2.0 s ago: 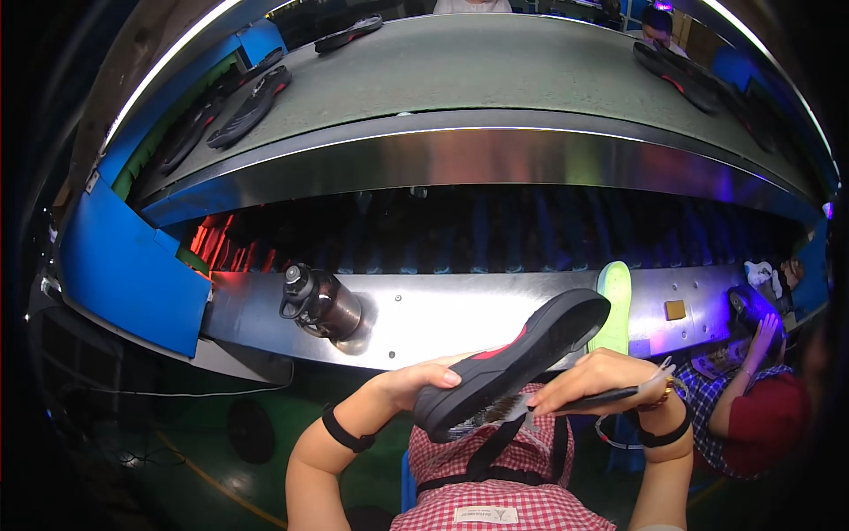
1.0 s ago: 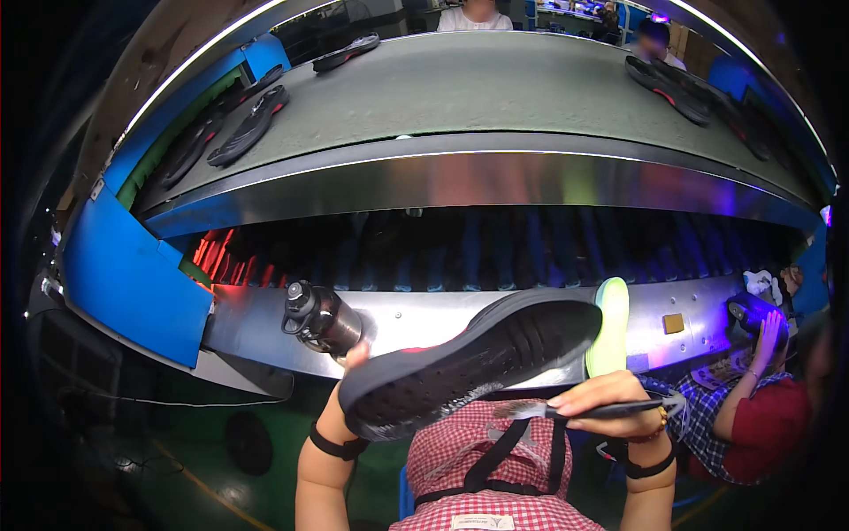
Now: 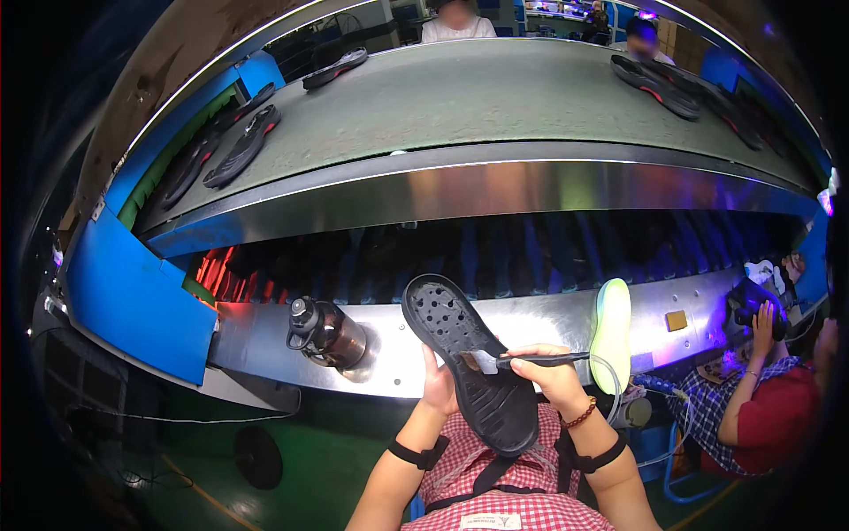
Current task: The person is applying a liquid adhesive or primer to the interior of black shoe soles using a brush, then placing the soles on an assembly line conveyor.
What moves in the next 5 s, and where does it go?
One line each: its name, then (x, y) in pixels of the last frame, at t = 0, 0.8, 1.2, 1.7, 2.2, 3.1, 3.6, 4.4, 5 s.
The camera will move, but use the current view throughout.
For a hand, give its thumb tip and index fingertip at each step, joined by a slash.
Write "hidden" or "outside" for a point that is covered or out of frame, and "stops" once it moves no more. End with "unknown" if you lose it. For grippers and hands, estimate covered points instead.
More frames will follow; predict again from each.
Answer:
black shoe sole with red accent: (470, 362) (438, 357) (446, 358) (431, 348) (424, 349) (423, 330) (455, 293) (537, 368) (532, 390)
black-handled glue brush with tube: (525, 360) (525, 414) (527, 410) (532, 422) (555, 407) (556, 398) (538, 437) (543, 442) (578, 434)
left hand: (421, 342)/(481, 329) (376, 347)/(436, 318) (380, 346)/(444, 313) (360, 349)/(433, 301) (348, 358)/(421, 297) (364, 374)/(417, 308) (405, 378)/(485, 331) (481, 390)/(512, 388) (486, 404)/(507, 402)
right hand: (513, 365)/(506, 355) (509, 424)/(500, 410) (504, 426)/(498, 410) (521, 432)/(514, 419) (546, 425)/(536, 414) (561, 400)/(549, 390) (532, 447)/(519, 433) (544, 460)/(521, 453) (582, 439)/(555, 437)

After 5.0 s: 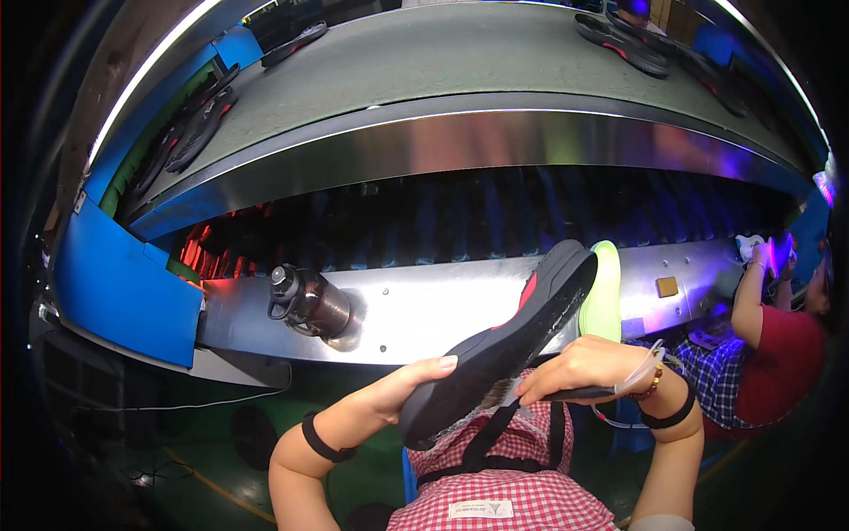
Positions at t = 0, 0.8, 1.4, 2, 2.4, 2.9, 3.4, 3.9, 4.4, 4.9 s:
black shoe sole with red accent: (504, 345) (495, 350) (475, 329) (486, 317) (487, 316) (448, 312) (446, 320) (477, 310) (246, 102) (246, 102)
black-handled glue brush with tube: (557, 394) (590, 366) (614, 316) (550, 325) (537, 304) (483, 397) (600, 327) (599, 322) (605, 328) (606, 320)
left hand: (453, 360)/(480, 360) (437, 376)/(468, 375) (419, 350)/(451, 350) (427, 338)/(473, 337) (434, 336)/(475, 334) (397, 333)/(439, 324) (386, 349)/(439, 331) (374, 348)/(434, 318) (310, 187)/(340, 165) (431, 342)/(440, 347)
right hand: (562, 400)/(531, 398) (590, 374)/(563, 372) (607, 338)/(595, 317) (539, 335)/(528, 319) (525, 298)/(524, 283) (474, 404)/(464, 389) (614, 329)/(604, 317) (617, 327)/(609, 317) (595, 346)/(595, 327) (606, 330)/(601, 323)

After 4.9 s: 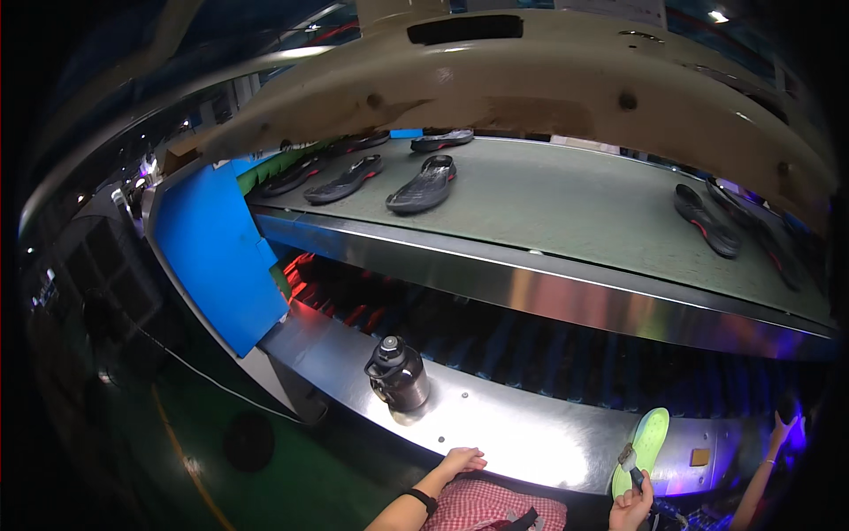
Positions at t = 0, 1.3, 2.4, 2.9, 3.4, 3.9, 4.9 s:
left hand: (477, 449)/(482, 456) (409, 353)/(400, 337) (382, 357)/(381, 343) (389, 361)/(378, 336) (507, 468)/(498, 443) unknown
right hand: (632, 485)/(631, 477) (655, 487)/(651, 478) (661, 489)/(657, 480) (656, 491)/(652, 482) stops

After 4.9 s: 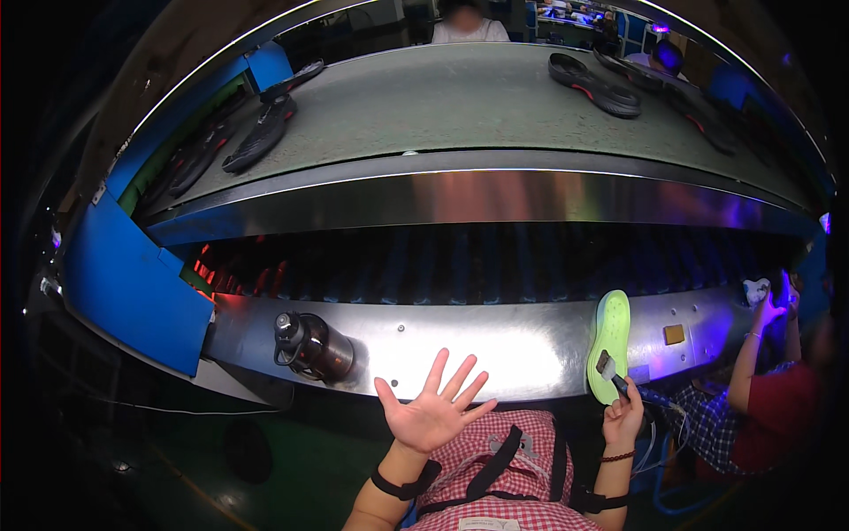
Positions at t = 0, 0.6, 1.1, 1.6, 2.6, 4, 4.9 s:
black-handled glue brush with tube: (618, 381) (590, 403) (557, 412) (555, 415) (560, 421) stops
left hand: (378, 379)/(448, 349) (487, 451)/(495, 448) (503, 451)/(511, 450) (503, 467)/(523, 463) (503, 477)/(539, 473) (501, 493)/(555, 471) (499, 495)/(552, 475)
right hand: (632, 387)/(626, 377) (577, 405)/(578, 394) (542, 426)/(533, 418) (541, 433)/(536, 429) (546, 442)/(543, 437) stops

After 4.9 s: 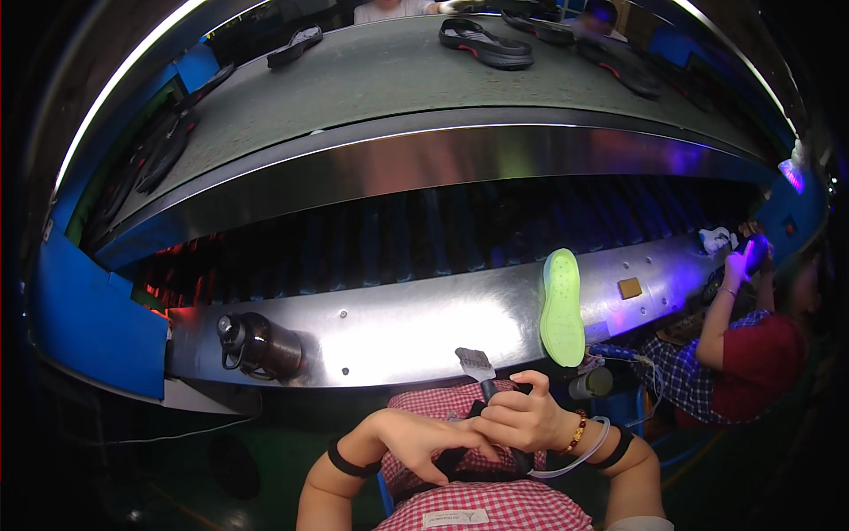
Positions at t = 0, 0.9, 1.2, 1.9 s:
black-handled glue brush with tube: (494, 401) (493, 402) (497, 399) (545, 368)
left hand: (442, 484)/(496, 459) (441, 481)/(498, 455) (446, 477)/(502, 454) (450, 389)/(467, 354)
right hand: (485, 429)/(478, 422) (486, 429)/(483, 423) (487, 421)/(485, 417) (522, 374)/(529, 372)

